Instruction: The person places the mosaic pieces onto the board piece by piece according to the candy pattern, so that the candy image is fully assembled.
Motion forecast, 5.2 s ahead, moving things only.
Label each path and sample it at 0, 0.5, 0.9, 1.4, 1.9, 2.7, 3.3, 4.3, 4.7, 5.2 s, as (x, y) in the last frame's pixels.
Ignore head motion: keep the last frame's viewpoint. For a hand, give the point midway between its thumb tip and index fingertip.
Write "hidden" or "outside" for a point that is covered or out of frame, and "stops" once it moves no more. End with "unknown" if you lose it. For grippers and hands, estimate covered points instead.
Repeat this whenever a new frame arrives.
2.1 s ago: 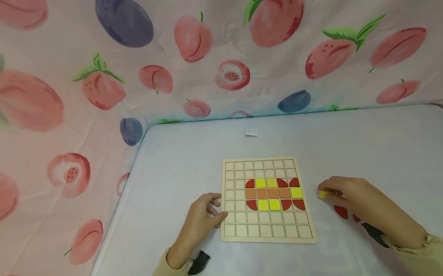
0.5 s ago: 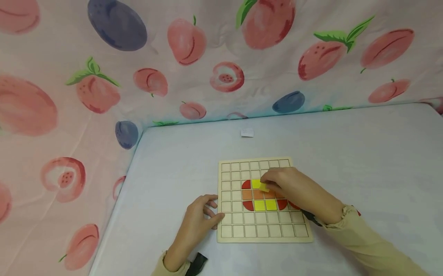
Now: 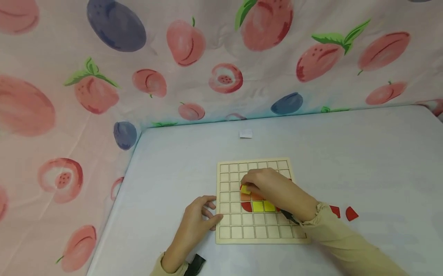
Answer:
yellow square tile: (245, 189) (236, 193) stops
right hand: (246, 189) (236, 192) (234, 194) (236, 193) (234, 193) (255, 191) (274, 193) (303, 202) (315, 209) (326, 214)

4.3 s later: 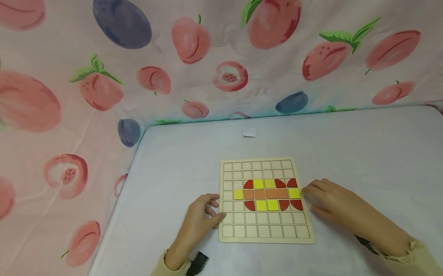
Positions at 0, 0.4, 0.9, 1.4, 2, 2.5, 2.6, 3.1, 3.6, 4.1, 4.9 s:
red quarter-circle tile: (339, 211) (339, 211) (339, 211) (338, 208) (320, 200) (301, 196) (297, 196) (277, 191) (264, 188) (249, 183) (241, 181)
right hand: (307, 202) (319, 210) (330, 214) (332, 216) (317, 204) (300, 199) (297, 198) (277, 193) (264, 189) (251, 185) (243, 183)

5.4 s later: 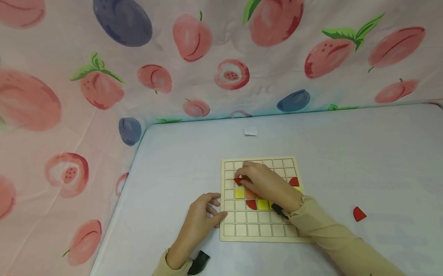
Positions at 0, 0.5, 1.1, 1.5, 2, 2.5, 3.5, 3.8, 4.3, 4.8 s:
right hand: (239, 181) (239, 187) (244, 186) (257, 190) (277, 193) (301, 194) (339, 209) (346, 212) (350, 212) (352, 214)

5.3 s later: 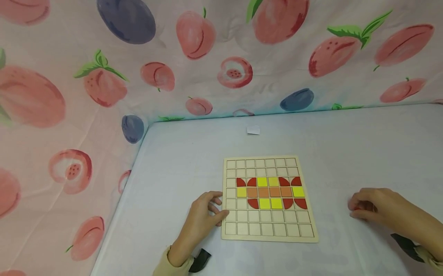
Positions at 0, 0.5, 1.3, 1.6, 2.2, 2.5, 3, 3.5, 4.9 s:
red quarter-circle tile: (356, 207) (332, 195) (308, 187) (293, 188) (270, 191) (260, 195) (249, 200) (244, 204) (241, 204)
right hand: (351, 213) (330, 198) (301, 189) (293, 190) (270, 192) (261, 195) (250, 200) (247, 203) (241, 204)

